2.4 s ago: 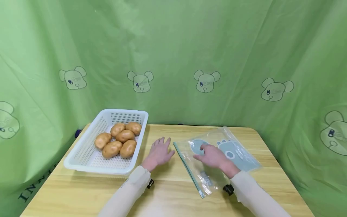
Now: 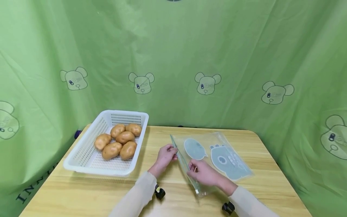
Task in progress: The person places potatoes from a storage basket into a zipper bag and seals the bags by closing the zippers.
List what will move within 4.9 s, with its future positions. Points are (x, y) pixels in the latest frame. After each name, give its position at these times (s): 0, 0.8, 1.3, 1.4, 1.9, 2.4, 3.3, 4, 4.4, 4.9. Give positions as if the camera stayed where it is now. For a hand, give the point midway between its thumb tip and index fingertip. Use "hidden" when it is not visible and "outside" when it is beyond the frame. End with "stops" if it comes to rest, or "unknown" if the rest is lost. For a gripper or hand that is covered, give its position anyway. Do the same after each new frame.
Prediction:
clear zipper bag with blue print: (210, 160) (205, 156) (204, 156) (204, 156) (204, 152) (203, 147) (194, 144) (198, 145) (198, 145) (200, 143)
left hand: (186, 148) (187, 140) (185, 137) (184, 136) (180, 138) (183, 143) (177, 139) (175, 139) (175, 138) (183, 136)
right hand: (196, 170) (189, 159) (191, 155) (193, 155) (198, 147) (202, 142) (207, 135) (214, 129) (215, 128) (210, 129)

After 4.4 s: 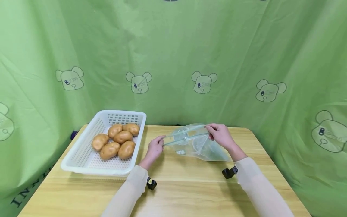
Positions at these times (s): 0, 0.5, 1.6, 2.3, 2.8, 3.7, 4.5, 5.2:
brown potato: (126, 150) (126, 150) (126, 150) (126, 150) (126, 150) (126, 151) (124, 143) (128, 128)
left hand: (173, 136) (181, 135) (150, 122) (141, 142) (141, 145) (140, 146) (138, 139) (141, 125)
right hand: (213, 126) (208, 127) stops

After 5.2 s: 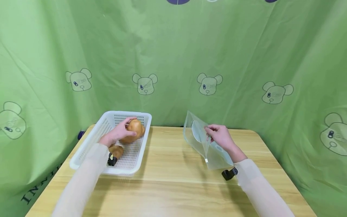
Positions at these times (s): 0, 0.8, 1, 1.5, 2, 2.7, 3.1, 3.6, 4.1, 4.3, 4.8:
brown potato: (134, 128) (165, 129) (173, 129) (182, 131) (185, 135) (183, 136) (184, 136) (184, 134) (195, 145) (200, 146) (213, 147)
left hand: (146, 126) (175, 124) (183, 124) (191, 125) (195, 130) (193, 131) (195, 132) (193, 130) (194, 133) (194, 133) (177, 127)

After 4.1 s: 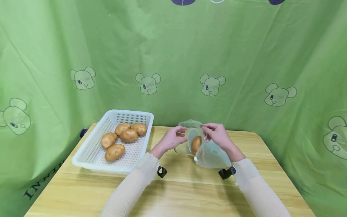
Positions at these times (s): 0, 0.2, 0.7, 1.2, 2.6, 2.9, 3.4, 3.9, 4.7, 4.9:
brown potato: (197, 145) (202, 146) (215, 147) stops
brown potato: (115, 153) (115, 153) (115, 153) (115, 153) (115, 153) (115, 153) (115, 155) (119, 153) (122, 151) (124, 149)
left hand: (196, 133) (196, 133) (179, 127) (153, 130) (133, 145) (133, 148) (132, 151) (135, 149) (136, 148) (139, 145)

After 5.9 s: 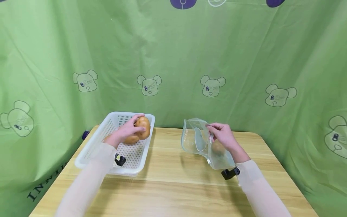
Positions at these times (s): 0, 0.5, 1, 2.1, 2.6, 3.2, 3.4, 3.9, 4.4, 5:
brown potato: (143, 128) (161, 131) (175, 134) (189, 139) (192, 139) (193, 144) (193, 144) (195, 144) (197, 144) (208, 145)
left hand: (154, 122) (172, 125) (184, 129) (198, 133) (201, 133) (202, 139) (201, 139) stops

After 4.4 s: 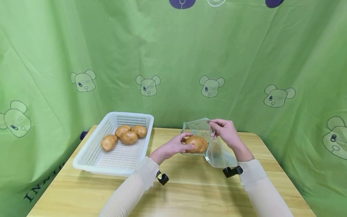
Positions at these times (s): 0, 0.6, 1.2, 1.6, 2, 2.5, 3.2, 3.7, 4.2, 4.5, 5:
brown potato: (196, 144) (207, 146) (207, 148) stops
brown potato: (129, 137) (129, 137) (129, 137) (129, 137) (129, 137) (130, 138) (130, 140) (130, 141) (130, 141) (130, 135) (137, 127)
left hand: (202, 140) (200, 142) (170, 124) (156, 124) (148, 130) (145, 133) (144, 138) (145, 139) (144, 138) (144, 131) (148, 124)

